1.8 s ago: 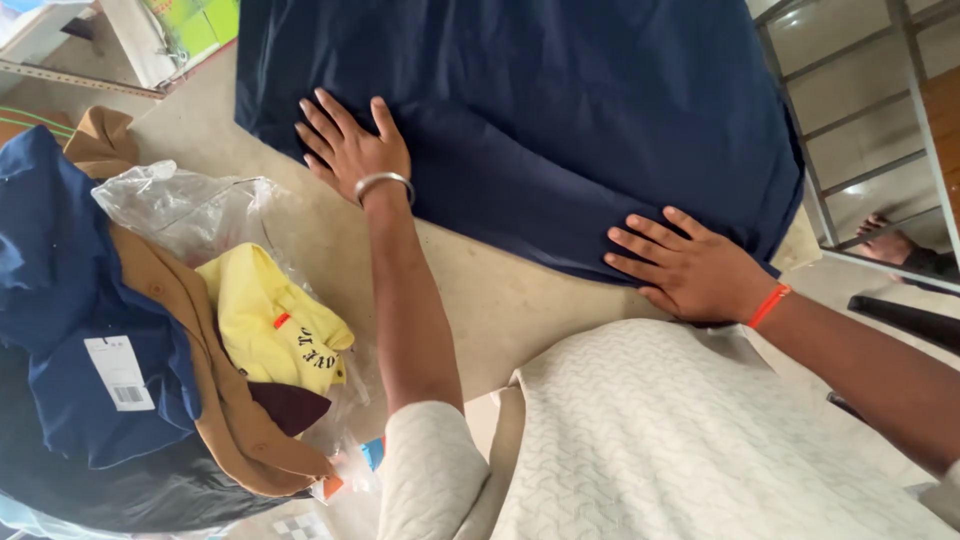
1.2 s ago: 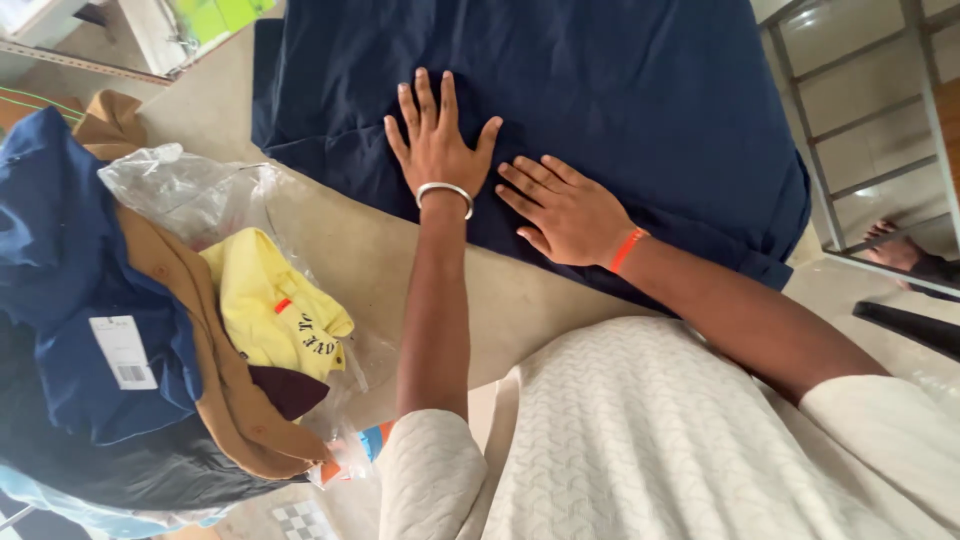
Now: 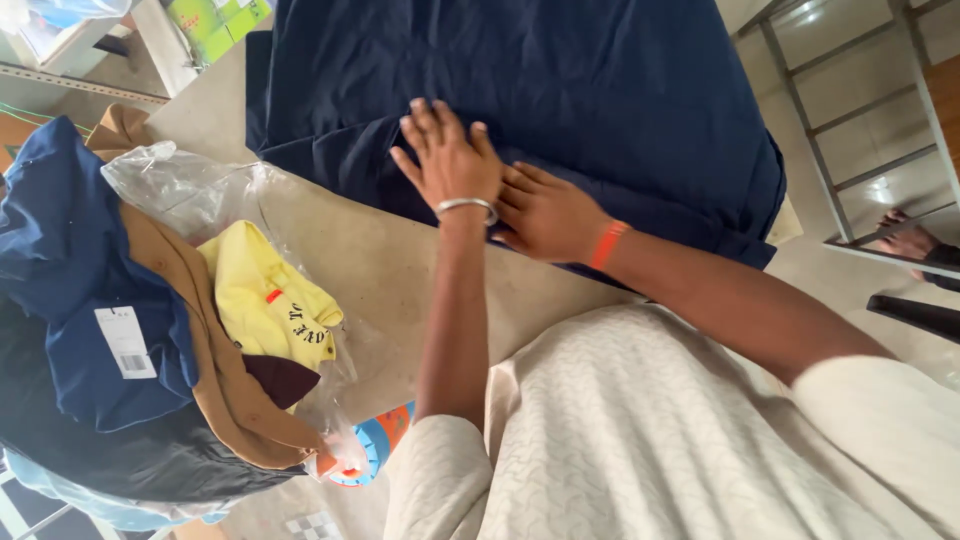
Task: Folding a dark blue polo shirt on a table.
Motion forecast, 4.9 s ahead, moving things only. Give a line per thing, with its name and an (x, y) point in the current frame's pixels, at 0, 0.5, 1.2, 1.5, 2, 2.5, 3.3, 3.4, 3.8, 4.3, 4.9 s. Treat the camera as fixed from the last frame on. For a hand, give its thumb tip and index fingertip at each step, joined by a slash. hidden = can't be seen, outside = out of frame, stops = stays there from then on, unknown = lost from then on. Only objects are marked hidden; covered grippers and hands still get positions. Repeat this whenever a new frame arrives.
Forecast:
dark navy polo shirt: (518, 102) (520, 110) (526, 109) (524, 101) (548, 89) (559, 87) (544, 79) (544, 83) (547, 90) (578, 100) (596, 110)
left hand: (478, 126)/(433, 101) (435, 105)/(384, 69) (512, 173)/(450, 155) (499, 167)/(436, 150) (462, 114)/(407, 84) (566, 156)/(501, 121) (556, 192)/(505, 147) (556, 193)/(506, 150) (443, 172)/(383, 168) (437, 111)/(409, 106) (518, 231)/(500, 213)
right hand: (499, 238)/(486, 202) (625, 279)/(599, 249) (621, 244)/(612, 215) (594, 231)/(581, 188) (542, 205)/(532, 158) (617, 164)/(615, 116) (608, 217)/(607, 170) (609, 217)/(608, 169) (705, 25)/outside (759, 103)/(765, 105) (787, 168)/(789, 173)

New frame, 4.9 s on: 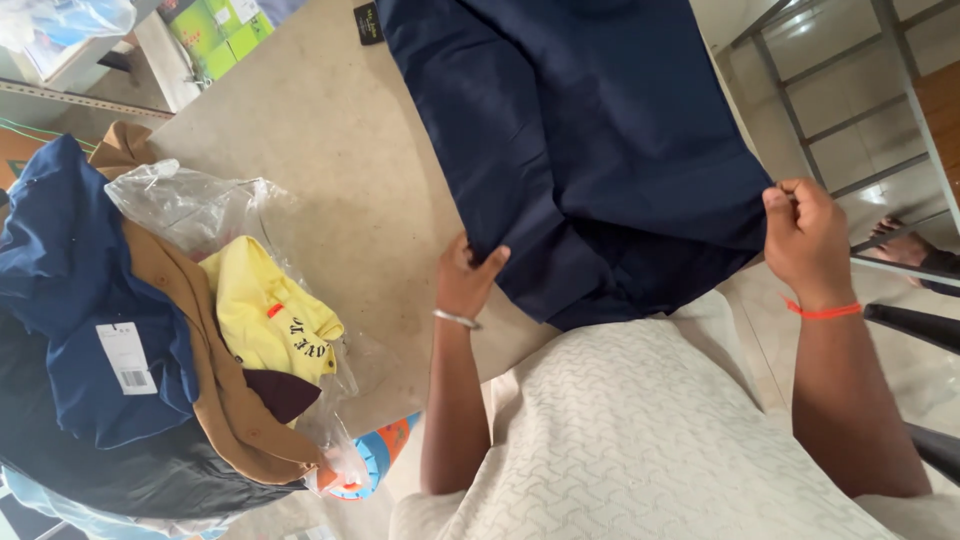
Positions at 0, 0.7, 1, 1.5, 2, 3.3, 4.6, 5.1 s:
dark navy polo shirt: (585, 127) (564, 146) (538, 159) (531, 187) (544, 154) (535, 141) (564, 181) (555, 211)
left hand: (506, 244)/(489, 226) (547, 328)/(538, 309) (463, 335)/(459, 327) (409, 389)/(401, 389) (413, 363)/(405, 363) (458, 323)/(422, 325) (425, 392)/(419, 384) (439, 247)/(384, 232)
right hand: (769, 190)/(771, 195) (466, 115)/(447, 65) (439, 104)/(418, 58) (457, 163)/(448, 108) unknown

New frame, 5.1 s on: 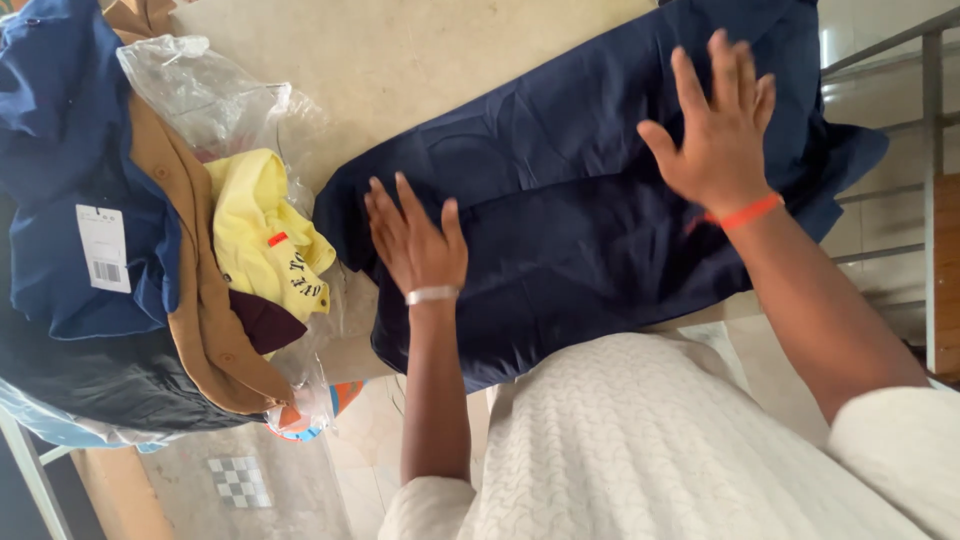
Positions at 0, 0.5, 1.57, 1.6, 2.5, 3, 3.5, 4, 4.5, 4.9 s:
dark navy polo shirt: (578, 195) (575, 159) (574, 156) (575, 157) (561, 159) (570, 178) (567, 174) (577, 174) stops
left hand: (452, 205)/(399, 178) (438, 119)/(384, 83) (426, 110)/(372, 77) (425, 112)/(371, 78) (488, 306)/(444, 242) (465, 358)/(437, 309) (430, 359)/(432, 316) (419, 367)/(432, 319) (407, 357)/(410, 332) (393, 351)/(402, 339)
right hand: (640, 133)/(676, 67) (650, 63)/outside (801, 253)/(808, 235) (807, 256)/(817, 244) (752, 292)/(784, 237) (800, 285)/(798, 251) (838, 304)/(788, 262) (847, 299)/(814, 268) (820, 294)/(801, 261) (809, 294)/(804, 265)

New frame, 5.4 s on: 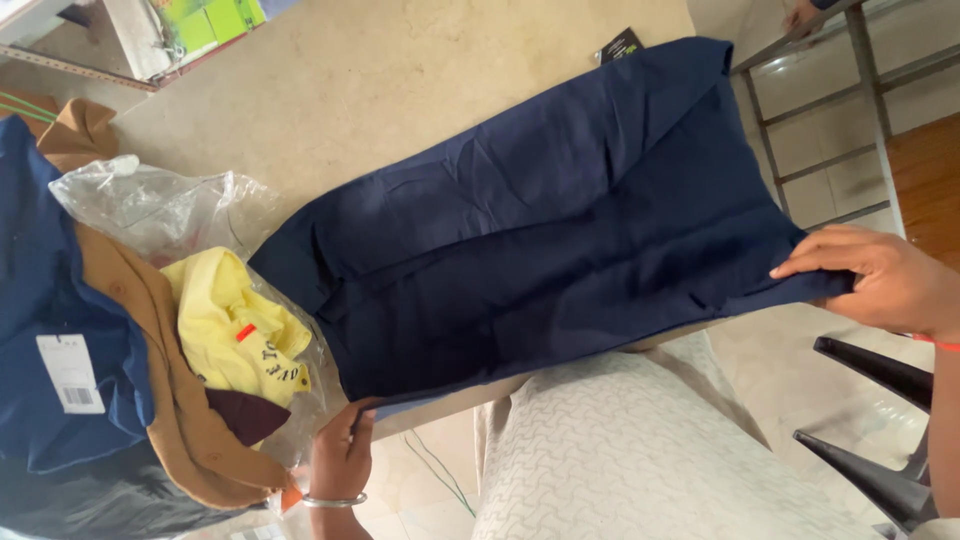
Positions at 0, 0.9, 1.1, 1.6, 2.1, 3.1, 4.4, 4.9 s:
dark navy polo shirt: (540, 233) (525, 217) (517, 218) (530, 231) (527, 228) (533, 230) (521, 223) (525, 222)
left hand: (374, 412)/(376, 402) (342, 308)/(337, 298) (366, 298)/(327, 282) (411, 288)/(372, 261) (408, 286)/(368, 258) (406, 286)/(356, 262) (411, 274)/(361, 248) (432, 253)/(393, 219)
right hand: (800, 308)/(776, 274) (713, 170)/(720, 151) (668, 177)/(689, 119) (606, 224)/(621, 164) (608, 221)/(624, 161) (650, 206)/(669, 153) (599, 192)/(614, 132) (578, 199)/(579, 140)

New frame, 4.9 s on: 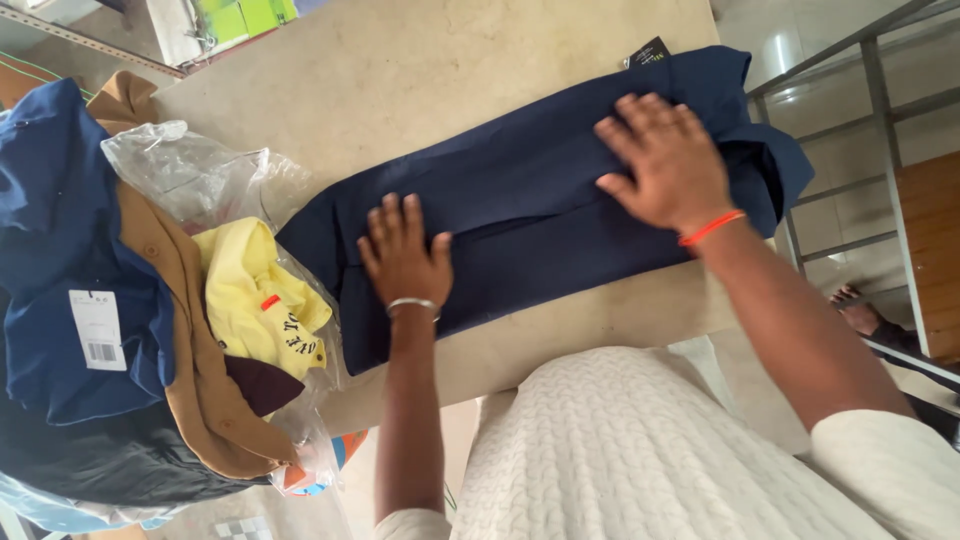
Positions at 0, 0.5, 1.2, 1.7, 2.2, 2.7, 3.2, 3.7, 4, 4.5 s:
left hand: (445, 231)/(410, 194) (419, 241)/(384, 207) (419, 236)/(384, 204) (676, 372)/(678, 268) (453, 340)/(444, 331) (373, 296)/(375, 277) (350, 291)/(363, 275) (444, 273)/(419, 234) (437, 273)/(412, 250) (391, 258)/(401, 242)
right hand: (594, 185)/(599, 126) (781, 215)/(833, 151) (856, 201)/(883, 143) (858, 221)/(844, 177) (714, 268)/(727, 235) (630, 203)/(633, 179) (622, 166)/(625, 159) (651, 216)/(700, 163) (677, 208)/(699, 185) (662, 217)/(697, 164)

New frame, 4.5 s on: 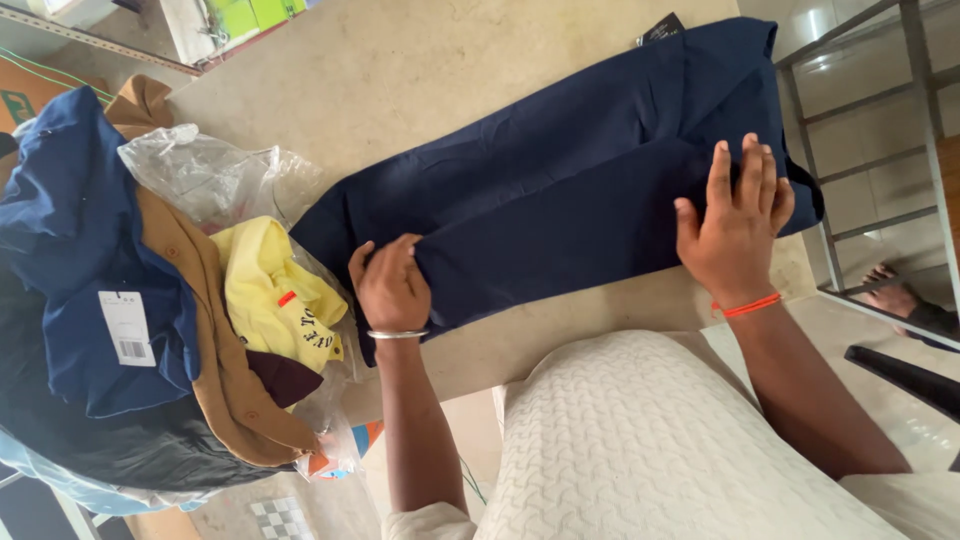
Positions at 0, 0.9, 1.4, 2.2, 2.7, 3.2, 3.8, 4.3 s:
dark navy polo shirt: (552, 192) (552, 190) (559, 190) (539, 190) (541, 152) (532, 161) (542, 156) (509, 223)
left hand: (406, 252)/(415, 236) (428, 266)/(406, 259) (416, 261)/(399, 235) (440, 282)/(391, 262) (463, 345)/(424, 330) (475, 316)/(437, 288) (480, 299)/(443, 272) (481, 385)/(442, 368)
right hand: (681, 202)/(719, 146) (741, 174)/(741, 155) (759, 161)/(759, 168) (611, 147)/(634, 94) (586, 88)/(584, 45) (513, 209)/(517, 147) (540, 87)/(572, 3) (485, 190)/(506, 108)

